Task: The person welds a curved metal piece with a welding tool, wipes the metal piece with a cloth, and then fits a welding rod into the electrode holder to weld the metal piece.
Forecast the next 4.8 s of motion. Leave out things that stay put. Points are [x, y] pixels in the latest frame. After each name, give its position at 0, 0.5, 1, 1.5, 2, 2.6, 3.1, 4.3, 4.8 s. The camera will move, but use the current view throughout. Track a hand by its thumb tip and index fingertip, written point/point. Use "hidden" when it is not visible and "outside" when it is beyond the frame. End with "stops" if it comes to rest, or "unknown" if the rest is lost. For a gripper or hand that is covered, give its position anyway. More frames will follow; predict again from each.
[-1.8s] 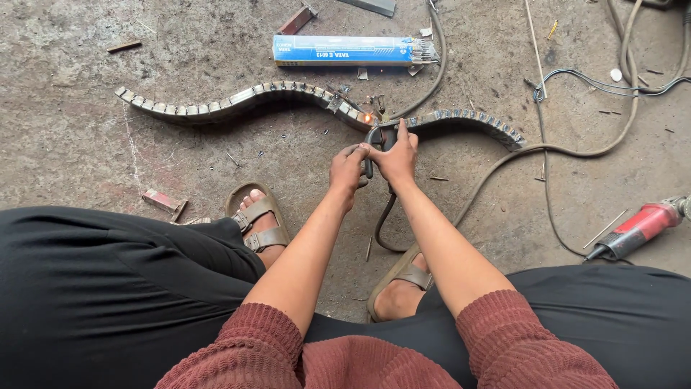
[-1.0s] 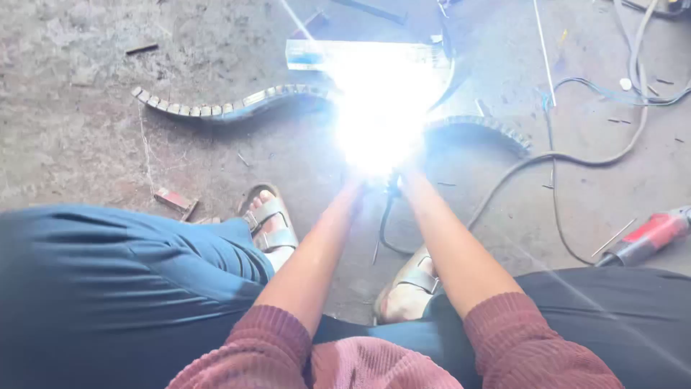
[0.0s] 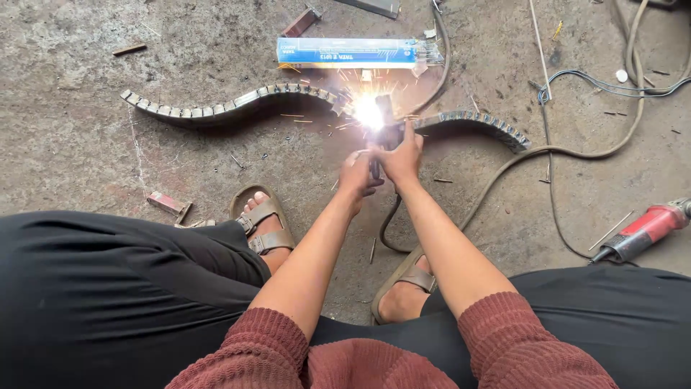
black electrode holder: [391, 137] [422, 139] [429, 162] [374, 150] [401, 143] [389, 142] stops
left hand: [374, 153]/[376, 154] [377, 150]/[380, 151] [369, 159]/[372, 156] [365, 160]/[355, 162] [391, 156]/[384, 162] [381, 154]/[372, 167] [379, 154]/[372, 168] [377, 155]/[373, 168] [378, 154]/[373, 161]
right hand: [369, 149]/[411, 119] [408, 127]/[438, 124] [445, 134]/[432, 142] [361, 160]/[400, 132] [373, 152]/[420, 132] [370, 152]/[408, 127] [364, 156]/[406, 130] [365, 155]/[404, 131] [377, 153]/[404, 130]

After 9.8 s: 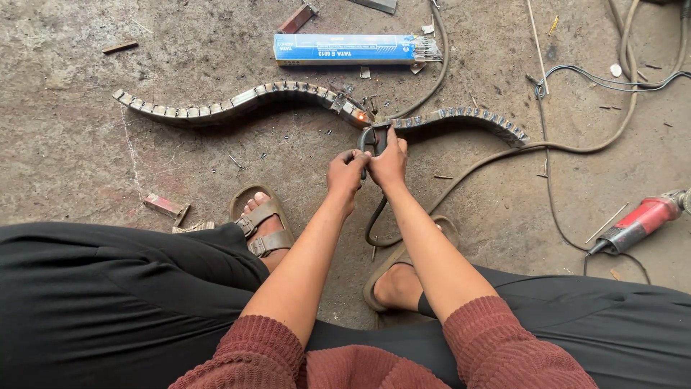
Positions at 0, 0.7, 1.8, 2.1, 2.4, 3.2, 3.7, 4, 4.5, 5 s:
right hand: [364, 152]/[393, 125] [364, 150]/[397, 123] [363, 153]/[395, 125] [362, 149]/[395, 122] [356, 148]/[397, 125] [356, 150]/[394, 124] [360, 150]/[392, 123] [359, 148]/[412, 116] [358, 152]/[401, 119] [356, 152]/[399, 119]

